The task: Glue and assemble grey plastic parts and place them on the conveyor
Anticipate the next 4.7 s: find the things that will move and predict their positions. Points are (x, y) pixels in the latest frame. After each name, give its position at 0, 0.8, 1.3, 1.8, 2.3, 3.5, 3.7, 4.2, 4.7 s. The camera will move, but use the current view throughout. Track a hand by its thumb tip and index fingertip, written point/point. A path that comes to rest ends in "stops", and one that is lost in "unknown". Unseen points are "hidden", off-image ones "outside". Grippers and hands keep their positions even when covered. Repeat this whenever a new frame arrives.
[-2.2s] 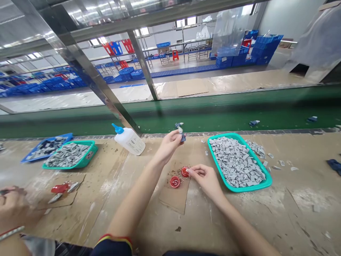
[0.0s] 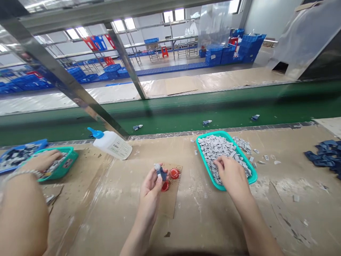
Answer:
blue-grey plastic assembly: (160, 171) (135, 180) (135, 180) (159, 131) (132, 137) stops
blue-grey plastic assembly: (255, 117) (255, 117) (255, 117) (255, 117) (175, 127) (140, 188) (141, 188) (158, 186) (165, 185)
small grey plastic piece: hidden (176, 174) (174, 176) (176, 174) (186, 167) (175, 175) (175, 175) (172, 183) (176, 185)
left hand: (164, 176)/(161, 165) (146, 182)/(145, 171) (148, 182)/(146, 172) (163, 133)/(165, 127) (180, 126)/(178, 123) (155, 186)/(151, 176) (156, 185)/(153, 176) (170, 188)/(163, 181) (175, 189)/(173, 180)
right hand: (217, 161)/(217, 164) (178, 174)/(180, 176) (174, 174)/(177, 178) (177, 172)/(180, 175) (188, 167)/(190, 170) (176, 174)/(178, 177) (177, 174)/(179, 176) (174, 181)/(176, 184) (174, 185)/(178, 183)

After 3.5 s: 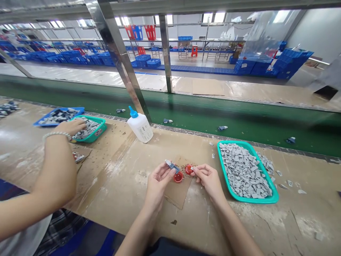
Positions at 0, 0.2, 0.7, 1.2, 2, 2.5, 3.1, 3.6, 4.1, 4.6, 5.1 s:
blue-grey plastic assembly: (173, 166) (173, 167) (188, 170) (197, 170) (216, 125) (216, 120) (200, 122) (190, 120) stops
blue-grey plastic assembly: (222, 128) (222, 128) (222, 128) (222, 128) (222, 128) (222, 128) (222, 128) (177, 119) (200, 149) (212, 161) (216, 164)
small grey plastic piece: (192, 168) (193, 167) (192, 174) (195, 177) hidden hidden hidden hidden hidden hidden hidden
small grey plastic piece: hidden hidden hidden hidden hidden (224, 158) (192, 165) (194, 165) (207, 162) (206, 166) (208, 168)
left hand: (176, 171)/(172, 162) (177, 171)/(173, 163) (189, 177)/(183, 169) (194, 180)/(193, 171) (194, 133)/(200, 128) (196, 127)/(204, 121) (190, 128)/(196, 123) (177, 122)/(176, 119) (191, 157)/(187, 151) (201, 167)/(200, 160) (205, 170)/(205, 162)
right hand: (195, 167)/(195, 171) (196, 167)/(196, 170) (195, 172)/(195, 176) (194, 176)/(195, 176) (232, 165)/(232, 163) (227, 161)/(225, 158) (193, 167)/(193, 168) (199, 166)/(196, 168) (211, 166)/(209, 167) (210, 168)/(207, 169) (210, 169)/(210, 171)

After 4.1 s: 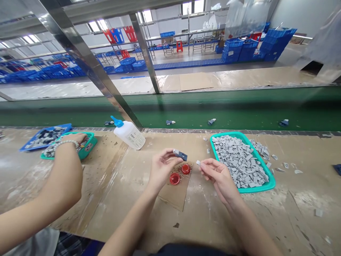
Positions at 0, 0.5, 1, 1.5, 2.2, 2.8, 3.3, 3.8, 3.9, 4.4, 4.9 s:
blue-grey plastic assembly: (180, 154) (200, 165) (208, 166) (207, 160) (191, 154) (167, 132) (166, 120) (163, 121) stops
blue-grey plastic assembly: (212, 122) (212, 122) (212, 122) (212, 122) (212, 122) (212, 122) (212, 122) (176, 114) (183, 114) (164, 158) (161, 170)
left hand: (182, 159)/(178, 153) (193, 168)/(191, 160) (198, 170)/(197, 161) (201, 167)/(200, 153) (188, 159)/(187, 147) (170, 134)/(171, 128) (169, 121)/(168, 116) (163, 121)/(162, 118) (165, 123)/(163, 119) (162, 158)/(158, 154) (166, 171)/(163, 166)
right hand: (202, 165)/(201, 166) (201, 168)/(199, 169) (202, 169)/(204, 170) (204, 166)/(201, 172) (228, 157)/(226, 155) (234, 162)/(235, 159) (232, 158)/(233, 155) (230, 147)/(228, 148) (233, 146)/(231, 146) (195, 166)/(193, 162) (187, 168)/(188, 171)

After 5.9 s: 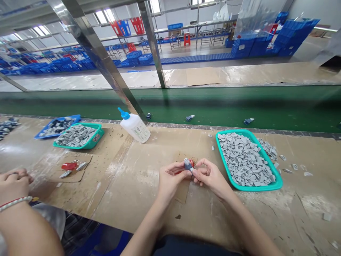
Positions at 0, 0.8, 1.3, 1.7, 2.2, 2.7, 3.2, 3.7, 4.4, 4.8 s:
blue-grey plastic assembly: (189, 165) (195, 165) (198, 165) (172, 153) (136, 149) (154, 135) (174, 106) (163, 109) stops
blue-grey plastic assembly: (190, 117) (190, 117) (190, 117) (190, 117) (153, 117) (186, 119) (182, 118) (181, 122) (177, 132) (160, 157)
blue-grey plastic assembly: (248, 121) (248, 121) (248, 121) (248, 121) (248, 121) (248, 121) (248, 121) (188, 111) (182, 128) (182, 128)
small grey plastic piece: hidden hidden hidden hidden hidden hidden hidden hidden (206, 154) (190, 163)
left hand: (192, 172)/(188, 165) (196, 171)/(192, 164) (199, 174)/(193, 166) (179, 157)/(180, 148) (149, 156)/(150, 148) (161, 146)/(163, 138) (173, 114)/(174, 109) (187, 118)/(187, 116) (177, 137)/(178, 136) (163, 161)/(161, 154)
right hand: (192, 170)/(197, 169) (199, 170)/(198, 171) (199, 171)/(203, 168) (204, 158)/(202, 152) (155, 120)/(151, 115) (187, 117)/(185, 116) (223, 132)/(224, 133) (222, 132)/(222, 136) (208, 155)/(206, 155) (191, 162)/(192, 165)

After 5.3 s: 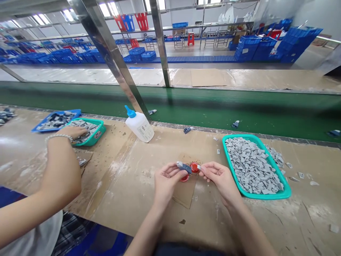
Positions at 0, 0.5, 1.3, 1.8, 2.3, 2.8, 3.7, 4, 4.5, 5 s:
blue-grey plastic assembly: (184, 167) (197, 170) (192, 133) (186, 124) (177, 113) stops
blue-grey plastic assembly: (235, 124) (235, 124) (235, 124) (235, 124) (215, 116) (178, 151) (200, 166) (206, 166) (209, 167) (209, 169)
small grey plastic piece: hidden hidden hidden hidden (201, 163) (196, 166) (199, 170) (203, 170) (206, 169) (207, 173)
left hand: (187, 171)/(181, 164) (198, 176)/(194, 166) (185, 137)/(186, 130) (202, 116)/(201, 113) (202, 122)/(204, 118) (175, 155)/(168, 149) (199, 174)/(194, 166) (201, 174)/(197, 167) (203, 173)/(199, 166) (206, 175)/(202, 169)
right hand: (202, 168)/(200, 169) (201, 172)/(201, 175) (239, 157)/(238, 155) (244, 152)/(239, 153) (202, 163)/(202, 164) (198, 166)/(198, 168) (202, 171)/(202, 173) (204, 171)/(204, 172) (208, 171)/(207, 173) (208, 172)/(208, 172)

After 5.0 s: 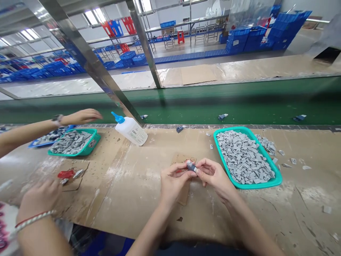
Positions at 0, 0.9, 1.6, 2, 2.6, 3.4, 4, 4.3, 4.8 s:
blue-grey plastic assembly: (191, 166) (189, 151) (165, 127) (154, 116) stops
blue-grey plastic assembly: (223, 117) (223, 117) (223, 117) (202, 115) (151, 160) (176, 168) (188, 167) (194, 161) (201, 160)
small grey plastic piece: hidden hidden hidden (224, 143) (189, 163) (190, 167) (192, 171) hidden hidden
left hand: (195, 173)/(191, 167) (186, 155)/(186, 147) (194, 114)/(193, 112) (197, 120)/(200, 118) (159, 161)/(156, 154) (185, 171)/(178, 165) (192, 173)/(189, 164) (194, 169)/(192, 155) (194, 163)/(193, 157)
right hand: (196, 169)/(197, 169) (246, 152)/(244, 149) (232, 149)/(230, 151) (225, 148)/(222, 144) (190, 164)/(190, 165) (192, 168)/(192, 168) (193, 171)/(195, 170) (196, 165)/(195, 171) (240, 148)/(239, 147)

